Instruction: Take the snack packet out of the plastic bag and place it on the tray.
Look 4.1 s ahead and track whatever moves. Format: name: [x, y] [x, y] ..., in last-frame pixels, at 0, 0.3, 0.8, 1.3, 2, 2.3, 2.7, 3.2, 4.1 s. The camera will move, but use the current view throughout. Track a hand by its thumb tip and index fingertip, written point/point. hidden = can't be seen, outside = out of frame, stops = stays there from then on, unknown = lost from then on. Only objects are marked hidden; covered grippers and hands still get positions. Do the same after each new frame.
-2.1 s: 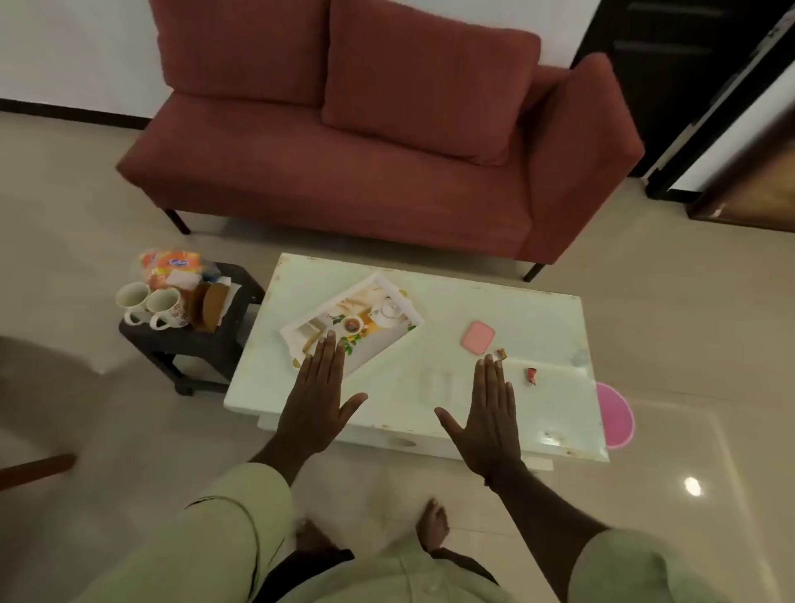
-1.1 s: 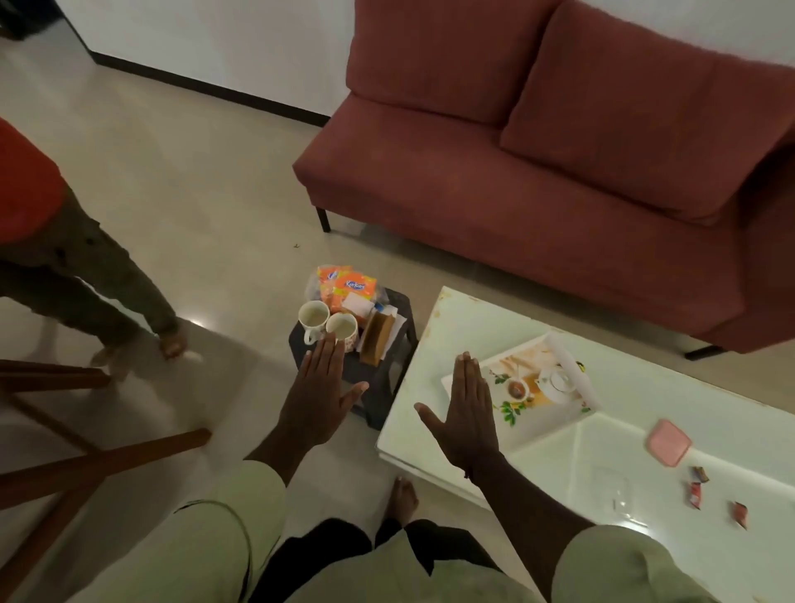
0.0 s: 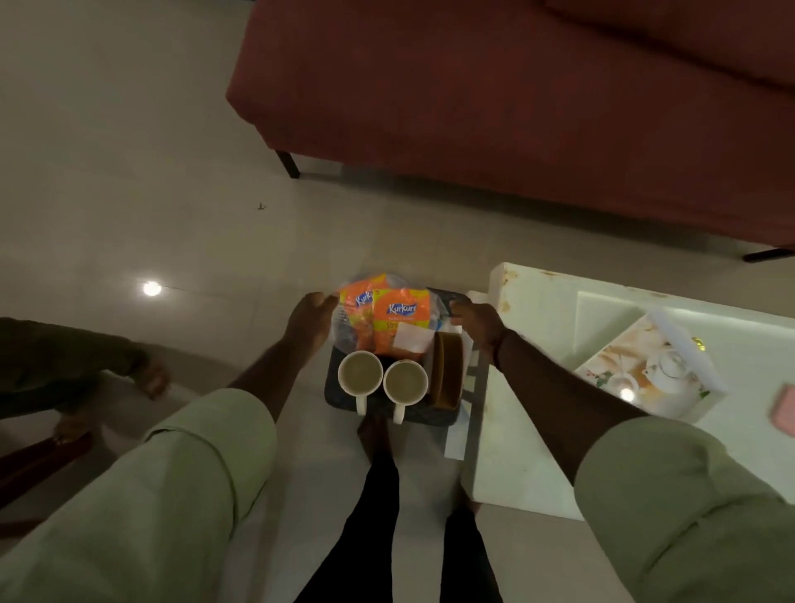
clear zip bag with blue seal: [388, 316] [386, 316] [382, 288] [499, 329] outside outside outside outside outside
orange Kurkure snack packet: [402, 320] [402, 320] [400, 305] [514, 356] outside outside outside outside outside
left hand: [336, 295]/[335, 316] [345, 295]/[328, 300] [326, 279]/[328, 283] [453, 324]/[440, 324] outside outside outside outside outside
right hand: [453, 306]/[451, 314] [430, 317]/[433, 318] [429, 304]/[427, 305] [596, 378]/[593, 372] outside outside outside outside outside

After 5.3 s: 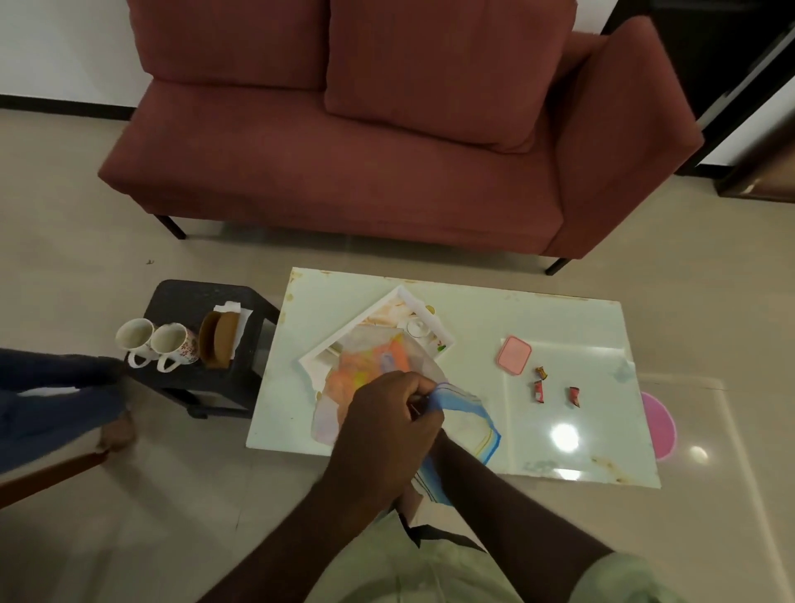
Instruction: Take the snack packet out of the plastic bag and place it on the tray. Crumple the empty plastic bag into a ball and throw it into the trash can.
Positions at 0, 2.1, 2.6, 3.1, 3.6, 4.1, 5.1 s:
clear zip bag with blue seal: [395, 379] hidden hidden [386, 347] [447, 398] [578, 439] [752, 442]

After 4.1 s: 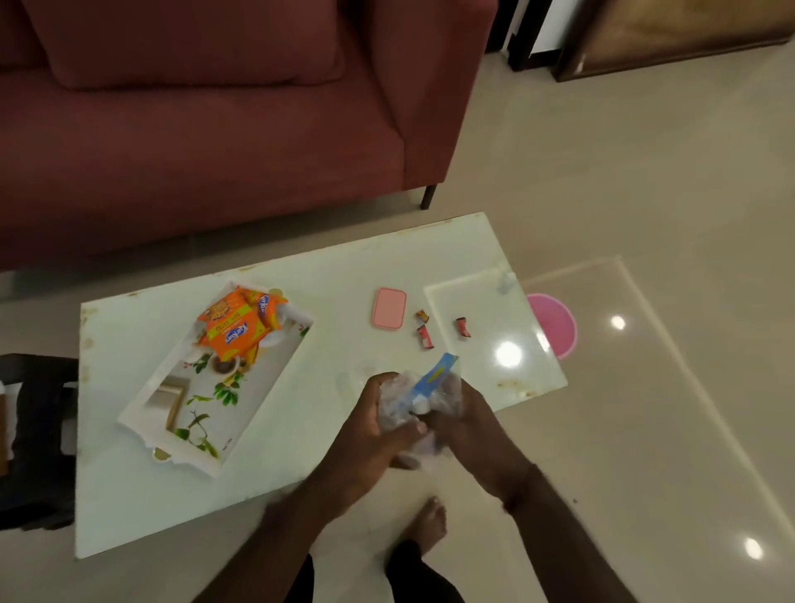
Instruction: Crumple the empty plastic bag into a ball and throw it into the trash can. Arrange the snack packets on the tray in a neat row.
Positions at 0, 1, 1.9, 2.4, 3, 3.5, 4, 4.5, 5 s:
clear zip bag with blue seal: [420, 400] [620, 313] [551, 313] [544, 321] [544, 321] [544, 321] [544, 321] hidden hidden
left hand: [426, 429]/[412, 389] [549, 316]/[530, 282] [547, 310]/[531, 285] [545, 305]/[524, 282] [527, 316]/[503, 280] [476, 359]/[442, 319] [404, 401]/[355, 366] [216, 465]/[166, 429] [170, 419]/[128, 380]
right hand: [415, 407]/[410, 393] [643, 330]/[632, 300] [565, 313]/[557, 310] [566, 326]/[572, 307] [576, 310]/[594, 273] [545, 339]/[570, 288] [479, 362]/[492, 297] [283, 426]/[309, 349] [216, 396]/[244, 333]

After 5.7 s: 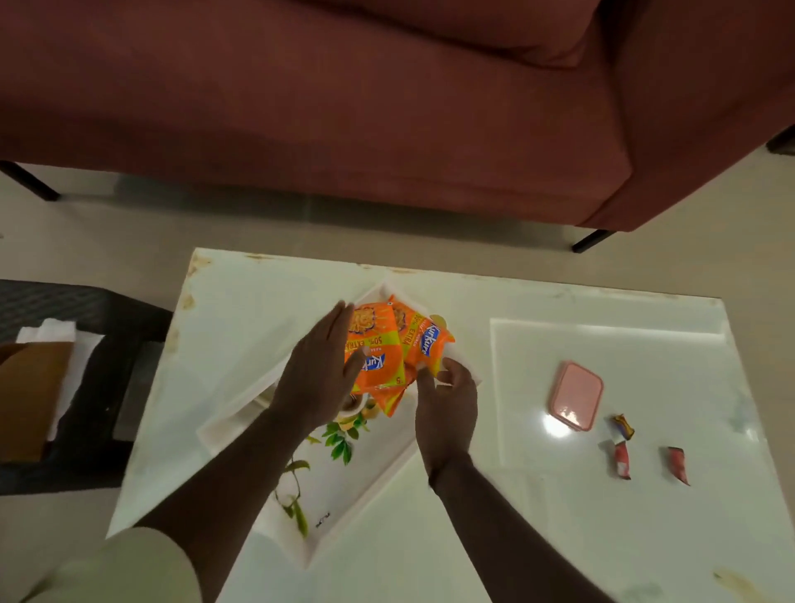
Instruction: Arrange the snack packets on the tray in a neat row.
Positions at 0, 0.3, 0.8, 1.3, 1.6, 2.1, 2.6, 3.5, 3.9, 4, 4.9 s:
orange Kurkure snack packet: [374, 346] [374, 353] [325, 429] [370, 325] [385, 314] [393, 324] [398, 320] [396, 311] stops
orange Kurkure snack packet: [422, 336] [422, 333] [387, 381] [435, 380] [439, 379] [439, 372] [447, 361] [454, 366] stops
orange Kurkure snack packet: [389, 398] [389, 398] [389, 398] [389, 398] [389, 398] [389, 398] [389, 398] [336, 441] [357, 425] [377, 400] [403, 354]
left hand: [369, 347]/[348, 304] [377, 343]/[377, 286] [319, 424]/[309, 406] [353, 325]/[350, 336] [369, 326]/[364, 333] [382, 339]/[339, 337] [383, 376]/[371, 327] [299, 435]/[288, 423] [339, 452]/[334, 458] [359, 434]/[356, 436] [391, 430]/[378, 384]
right hand: [421, 362]/[438, 357] [422, 338]/[426, 338] [397, 392]/[398, 391] [455, 378]/[456, 374] [455, 377]/[458, 371] [467, 370]/[474, 333] [403, 421]/[414, 376] [352, 467]/[366, 463] [391, 423]/[392, 413] [411, 394]/[414, 384] [387, 415]/[386, 376]

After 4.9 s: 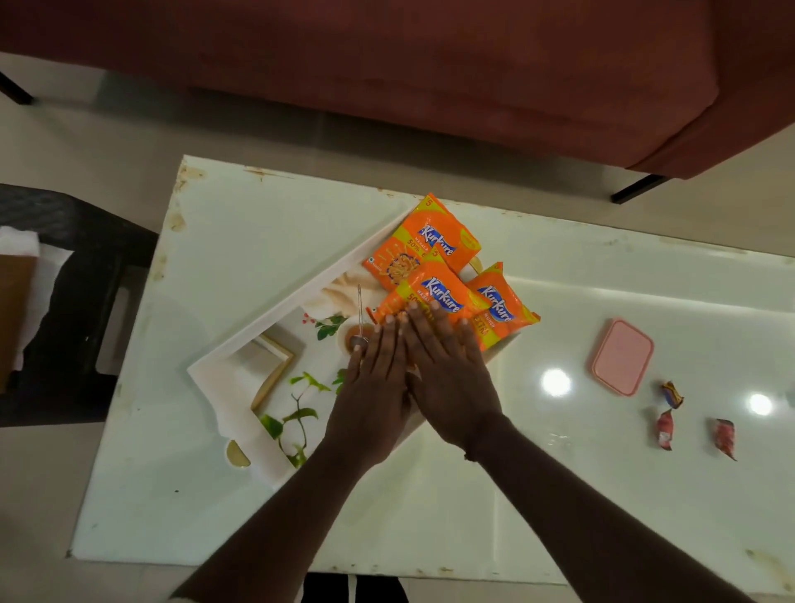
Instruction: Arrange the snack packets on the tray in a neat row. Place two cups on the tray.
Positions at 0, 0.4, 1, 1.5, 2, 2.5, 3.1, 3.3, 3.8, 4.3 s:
left hand: [412, 383]/[399, 332] [401, 394]/[372, 332] outside/[296, 455] unknown
right hand: [408, 367]/[409, 323] [430, 391]/[461, 330] outside/[735, 486] outside unknown

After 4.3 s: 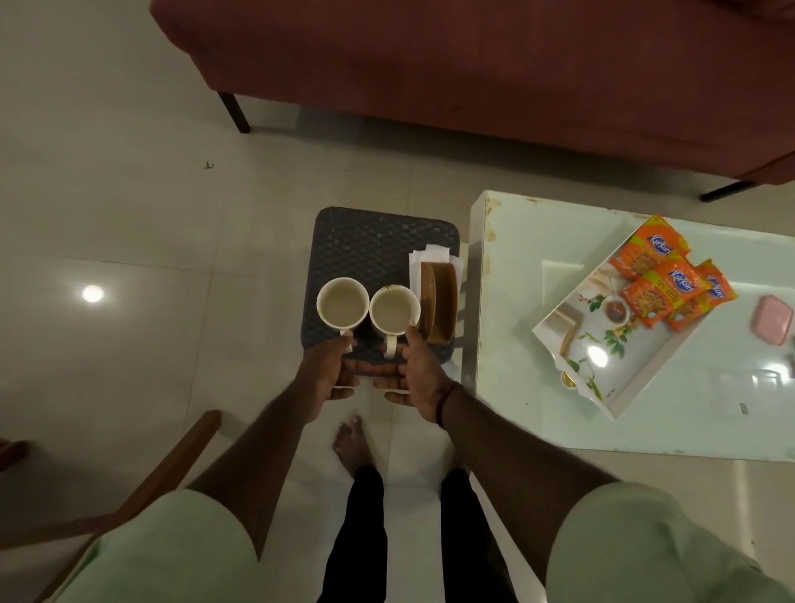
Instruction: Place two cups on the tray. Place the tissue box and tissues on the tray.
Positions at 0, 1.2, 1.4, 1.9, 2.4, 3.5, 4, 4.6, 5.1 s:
white patterned mug: [343, 305] [409, 295] [505, 287] [650, 297] [639, 300] [631, 295] stops
white patterned mug: [395, 311] [491, 318] [574, 317] [701, 339] [670, 341] stops
brown wooden tissue holder: [437, 302] [437, 302] [437, 302] [437, 302] [437, 302] [437, 302] [439, 301] [486, 302] [608, 349]
left hand: [349, 331]/[357, 347] [407, 337]/[415, 360] [496, 324]/[505, 350] [639, 320]/[641, 340] [628, 315]/[624, 331] [531, 285]/[537, 284] [419, 266]/[452, 242] [484, 270]/[498, 260] [609, 334]/[629, 312]
right hand: [414, 323]/[382, 347] [488, 356]/[482, 374] [564, 354]/[566, 370] [688, 366]/[698, 379] [652, 359]/[651, 365] [565, 309]/[587, 292] [434, 321]/[459, 306] [497, 330]/[521, 311] [638, 378]/[663, 360]

